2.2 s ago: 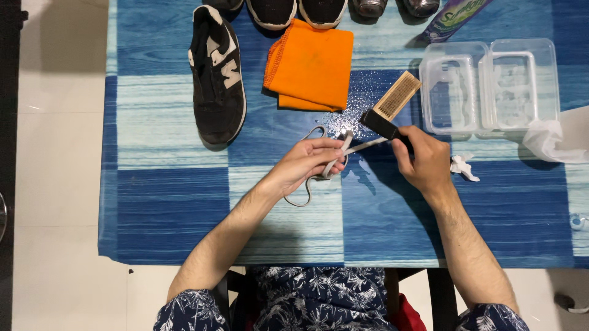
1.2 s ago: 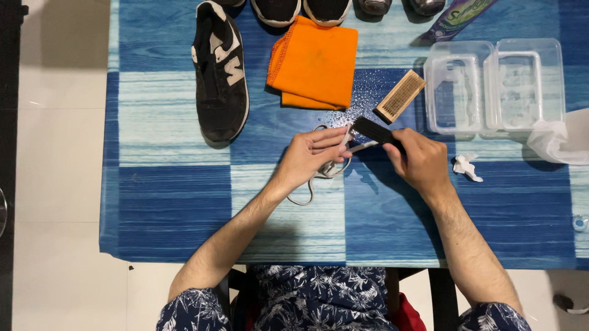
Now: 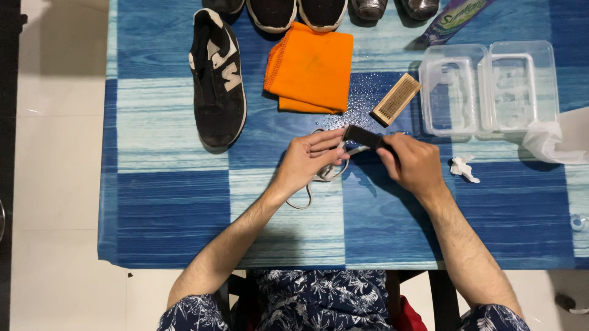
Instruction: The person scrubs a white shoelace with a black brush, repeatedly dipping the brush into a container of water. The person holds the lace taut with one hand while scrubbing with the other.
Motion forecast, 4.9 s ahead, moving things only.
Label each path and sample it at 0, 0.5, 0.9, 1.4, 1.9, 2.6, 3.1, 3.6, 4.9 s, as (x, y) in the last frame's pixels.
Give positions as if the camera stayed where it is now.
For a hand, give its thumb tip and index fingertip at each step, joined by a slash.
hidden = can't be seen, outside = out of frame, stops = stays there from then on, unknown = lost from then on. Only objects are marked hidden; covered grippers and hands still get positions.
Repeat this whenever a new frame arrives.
black brush: (371, 140) (373, 145) (368, 148) (376, 137) (367, 147) (371, 146) (375, 133) (415, 126) (546, 109)
white shoelace: (329, 168) (330, 169) (330, 170) (331, 168) (330, 169) (330, 169) (330, 168) (335, 163) (358, 163)
left hand: (344, 153)/(344, 128) (343, 153)/(344, 126) (343, 156)/(344, 127) (343, 155)/(344, 125) (342, 156)/(344, 126) (342, 155)/(342, 125) (342, 155)/(342, 125) (345, 146)/(351, 130) (391, 143)/(394, 130)
right hand: (379, 149)/(384, 140) (382, 154)/(386, 143) (374, 155)/(379, 147) (384, 149)/(390, 136) (376, 156)/(380, 145) (380, 155)/(384, 144) (382, 146)/(389, 134) (436, 130)/(427, 127) (549, 114)/(558, 119)

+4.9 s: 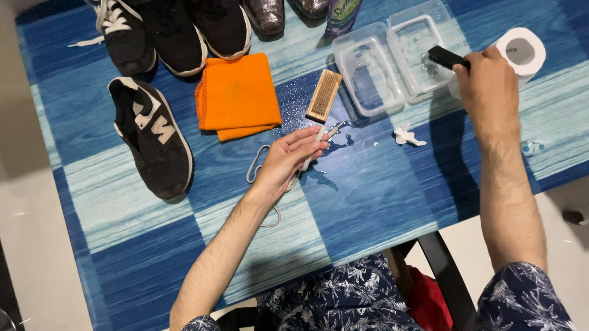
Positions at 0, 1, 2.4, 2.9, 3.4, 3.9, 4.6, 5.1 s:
black brush: (454, 62) (441, 58) (444, 58) (441, 56) (445, 60) (449, 58) (457, 57) (399, 83)
left hand: (319, 143)/(322, 129) (316, 144)/(319, 129) (315, 147)/(318, 131) (316, 148)/(319, 132) (315, 147)/(320, 133) (317, 149)/(320, 133) (312, 154)/(313, 138) (300, 155)/(304, 141)
right hand: (457, 65)/(468, 67) (446, 63)/(452, 59) (447, 62)/(453, 56) (447, 60)/(448, 53) (449, 67)/(455, 61) (451, 67)/(460, 59) (464, 70)/(471, 65) (409, 90)/(412, 80)

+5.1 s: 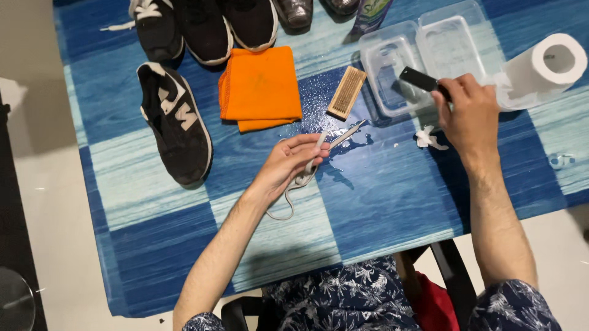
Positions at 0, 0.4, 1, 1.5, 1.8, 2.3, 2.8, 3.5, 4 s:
black brush: (426, 84) (430, 66) (331, 130) (328, 132) (325, 136) (326, 139) (322, 135) (329, 135) (328, 127)
white shoelace: (306, 171) (298, 174) stops
left hand: (320, 152)/(324, 138) (306, 156)/(310, 141) (288, 147)/(288, 132) (296, 151)/(292, 129) (296, 151)/(288, 126) (296, 153)/(287, 125) (298, 155)/(286, 124) (296, 155)/(284, 122) (301, 157)/(293, 126)
right hand: (436, 91)/(440, 82) (444, 80)/(442, 70) (343, 136)/(339, 125) (339, 140)/(341, 127) (335, 143)/(337, 131) (337, 145)/(341, 133) (333, 143)/(336, 130) (339, 143)/(343, 131) (338, 138)/(341, 126)

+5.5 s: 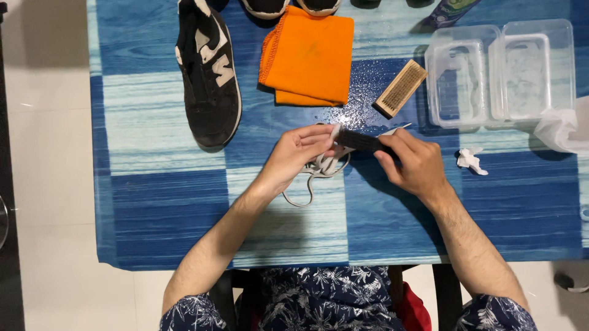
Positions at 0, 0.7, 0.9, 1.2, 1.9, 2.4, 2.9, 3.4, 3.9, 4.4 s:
black brush: (364, 143) (365, 139) (370, 130) (369, 131) (369, 130) (362, 143) (369, 132) (365, 134) (368, 141) (388, 120)
left hand: (332, 142)/(334, 127) (335, 146)/(337, 122) (335, 144)/(338, 121) (338, 148)/(340, 122) stops
right hand: (376, 151)/(379, 141) (375, 148)/(379, 138) (379, 139)/(383, 129) (377, 140)/(383, 130) (377, 139)/(383, 128) (373, 152)/(376, 140) (377, 144)/(383, 131) (374, 144)/(378, 133) (377, 150)/(381, 138) (396, 133)/(398, 122)

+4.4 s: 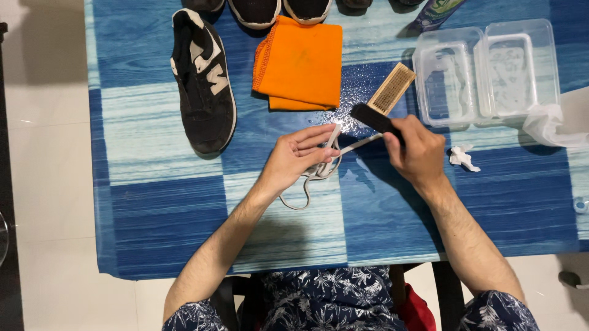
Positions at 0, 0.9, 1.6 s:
black brush: (378, 121) (374, 126) (357, 147)
left hand: (332, 153)/(333, 123) (327, 150)/(331, 142) (327, 146)/(331, 129)
right hand: (387, 134)/(389, 123) (381, 136)/(385, 128) (369, 153)/(370, 145)

